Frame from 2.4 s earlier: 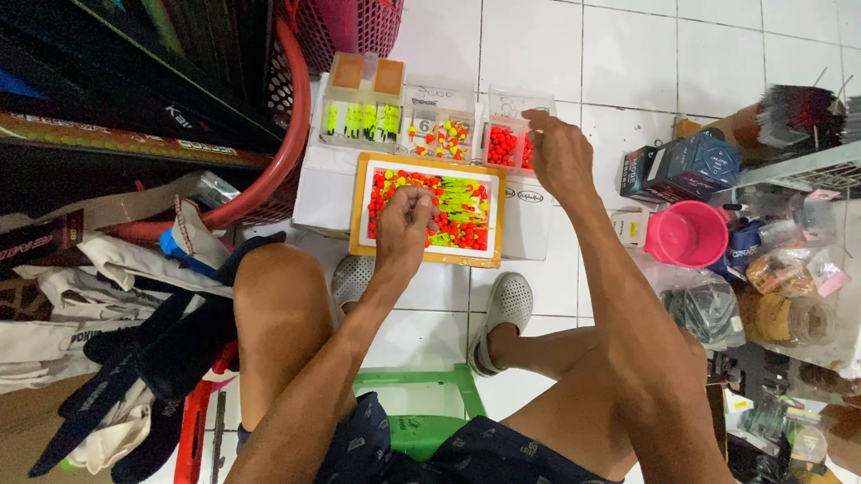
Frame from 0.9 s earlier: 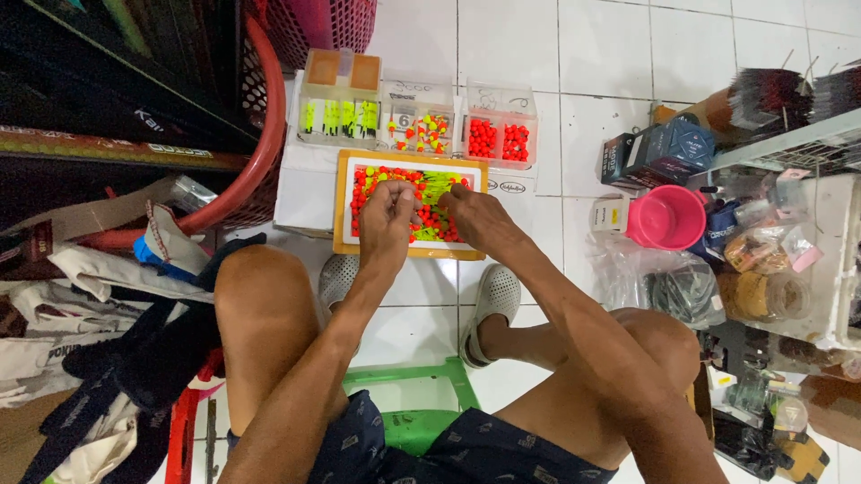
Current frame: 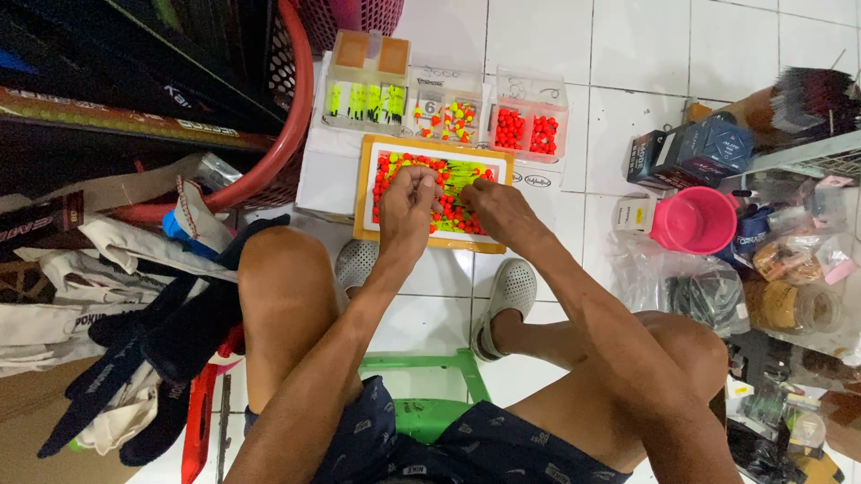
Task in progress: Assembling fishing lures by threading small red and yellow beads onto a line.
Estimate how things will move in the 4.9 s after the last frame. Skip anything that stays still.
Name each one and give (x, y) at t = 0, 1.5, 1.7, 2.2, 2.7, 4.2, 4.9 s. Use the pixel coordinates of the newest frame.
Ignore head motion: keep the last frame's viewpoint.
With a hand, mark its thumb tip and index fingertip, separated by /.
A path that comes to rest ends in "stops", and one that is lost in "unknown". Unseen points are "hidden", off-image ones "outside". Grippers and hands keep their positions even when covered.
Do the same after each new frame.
left hand: (427, 179)/(436, 176) (431, 160)/(436, 168) (386, 74)/(387, 78) (387, 107)/(384, 106) (398, 89)/(397, 85) (480, 179)/(480, 182) (515, 122)/(519, 148)
right hand: (472, 208)/(466, 202) (483, 171)/(487, 169) (523, 152)/(520, 145) (523, 176)/(527, 175) (497, 185)/(495, 183) (505, 175)/(502, 175) (519, 125)/(517, 121)

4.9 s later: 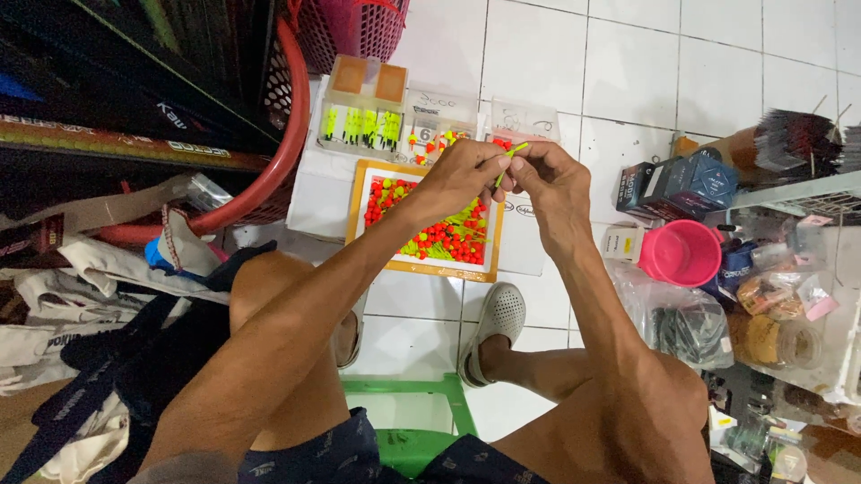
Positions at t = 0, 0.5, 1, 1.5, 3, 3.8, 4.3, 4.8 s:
thin yellow stick float with black tip: hidden hidden (470, 172) (509, 226) (508, 198) (509, 200) (508, 201) hidden
thin yellow stick float with black tip: (509, 159) (527, 153) (539, 172) (535, 212) (510, 198) (509, 200) (509, 201) (532, 194)
left hand: (509, 158)/(512, 182) (503, 155)/(517, 172) (466, 185)/(478, 178) (511, 226)/(517, 229) (506, 219)/(508, 177) (508, 216)/(516, 185) (509, 220)/(514, 188) (465, 154)/(479, 126)
right hand: (513, 160)/(511, 157) (538, 143)/(529, 144) (540, 182)/(542, 150) (538, 211)/(542, 190) (510, 205)/(512, 183) (512, 199)/(525, 189) (509, 200)/(523, 189) (536, 184)/(549, 174)

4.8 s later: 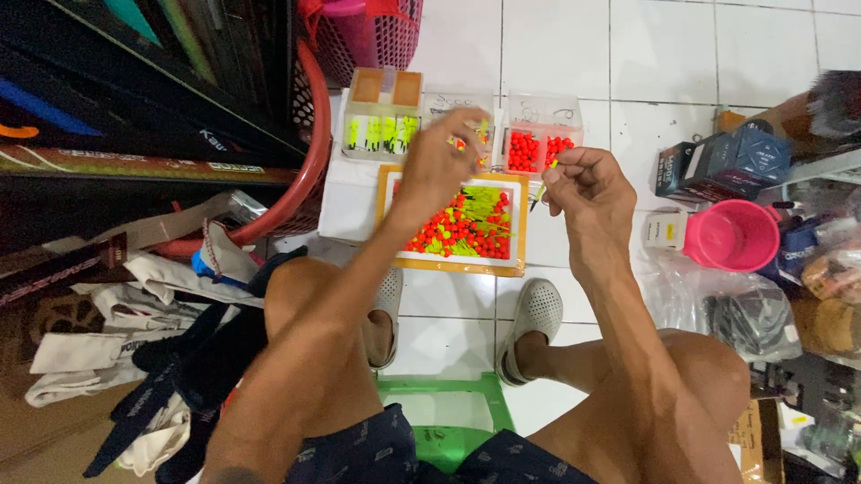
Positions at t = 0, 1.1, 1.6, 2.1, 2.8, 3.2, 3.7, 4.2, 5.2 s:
thin yellow stick float with black tip: (545, 183) (535, 187) (519, 194) (495, 120) (390, 115) hidden hidden hidden hidden
left hand: (477, 149)/(488, 121) (435, 139)/(453, 120) (522, 190)/(543, 156) (495, 123)/(504, 98) (389, 124)/(394, 109) (390, 122)/(394, 104) (497, 163)/(523, 153) (494, 165)/(484, 172) (488, 172)/(487, 174)
right hand: (549, 172)/(561, 161) (541, 178)/(543, 160) (529, 178)/(529, 164) (550, 170)/(554, 146) (547, 171)/(547, 152) (547, 172)/(544, 156) (493, 215)/(488, 204) (476, 219)/(472, 209) (449, 253)/(443, 251)

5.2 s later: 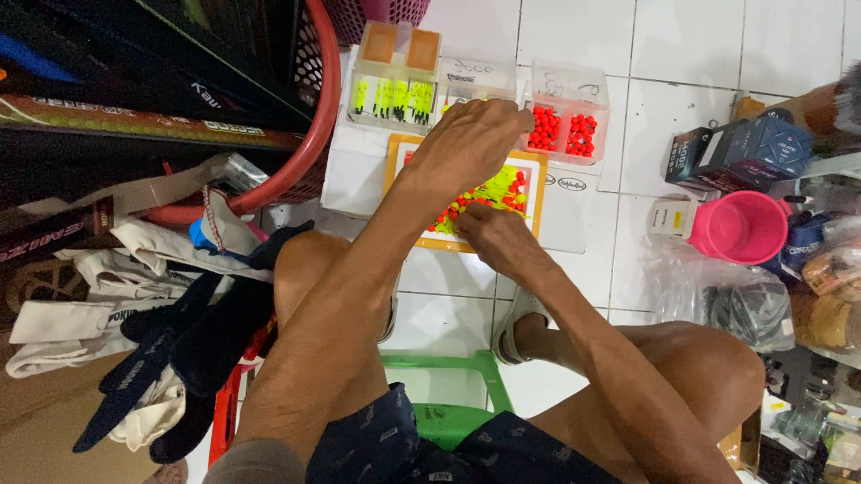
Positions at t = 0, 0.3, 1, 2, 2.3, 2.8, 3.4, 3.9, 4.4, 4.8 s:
small red and yellow bead float: hidden (497, 193) (531, 162) (470, 110) hidden hidden hidden hidden hidden hidden
left hand: (514, 146)/(513, 149) (510, 139)/(515, 138) (465, 100)/(496, 99) (442, 72)/(471, 48) (446, 61)/(472, 48) (469, 66)/(491, 65) (461, 78)/(487, 75) (473, 75)/(478, 89) (458, 104)/(470, 115) (483, 146)/(483, 153)
right hand: (461, 230)/(455, 228) (503, 189)/(495, 178) (535, 151)/(526, 138) (468, 115)/(469, 98) (498, 132)/(493, 118) (520, 178)/(516, 173) (495, 190)/(494, 178) (502, 182)/(500, 174) (516, 177)/(518, 180) (536, 182)/(529, 182)

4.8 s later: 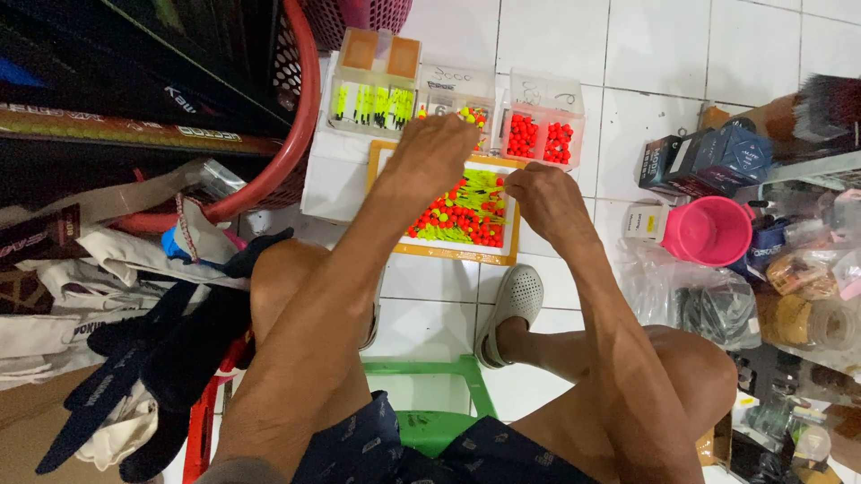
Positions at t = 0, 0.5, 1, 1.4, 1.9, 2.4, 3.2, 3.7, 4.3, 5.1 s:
thin yellow stick float with black tip: hidden hidden (539, 126) (541, 121) (547, 126) (555, 135) (554, 134) (552, 132) hidden hidden
thin yellow stick float with black tip: hidden (523, 152) (561, 125) (573, 127) (574, 134) (562, 134) (556, 135) (552, 133) (585, 131) (565, 137)
left hand: (464, 153)/(464, 160) (500, 158)/(504, 170) (538, 145)/(545, 140) (541, 132)/(555, 133) (548, 138)/(557, 130) (550, 152)/(566, 107) (553, 154)/(571, 112) (548, 152)/(569, 109) (372, 94)/(379, 74) (384, 77)/(397, 58)
right hand: (515, 189)/(509, 188) (525, 160)/(528, 144) (557, 127)/(550, 127) (581, 114)/(570, 119) (580, 130)/(575, 128) (566, 138)/(571, 122) (556, 140)/(570, 122) (551, 135)/(568, 118) (593, 126)/(607, 111) (568, 135)/(582, 110)

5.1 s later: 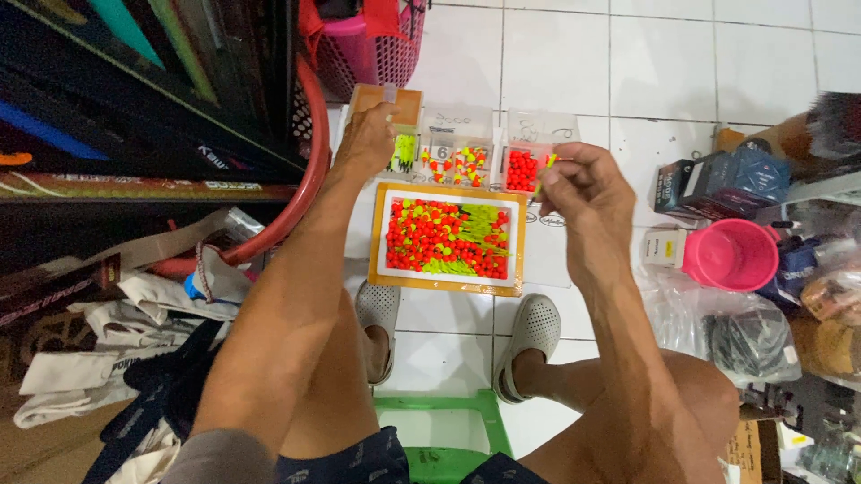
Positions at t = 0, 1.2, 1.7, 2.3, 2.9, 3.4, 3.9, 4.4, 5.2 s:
thin yellow stick float with black tip: (545, 175) (500, 139) (394, 106) hidden hidden hidden hidden hidden hidden
left hand: (387, 125)/(399, 108) (495, 154)/(509, 144) (384, 113)/(393, 113) (360, 144)/(364, 136) (429, 136)/(438, 113) (437, 180)/(461, 169) (456, 185)/(452, 186) (424, 189)/(446, 189) (456, 197)/(457, 207)
right hand: (547, 173)/(560, 149) (556, 174)/(546, 155) (563, 179)/(549, 165) (543, 186)/(529, 176) (512, 216)/(506, 208) (489, 245)/(482, 242) (481, 245)/(478, 238) (500, 234)/(497, 236) (512, 241)/(503, 236)

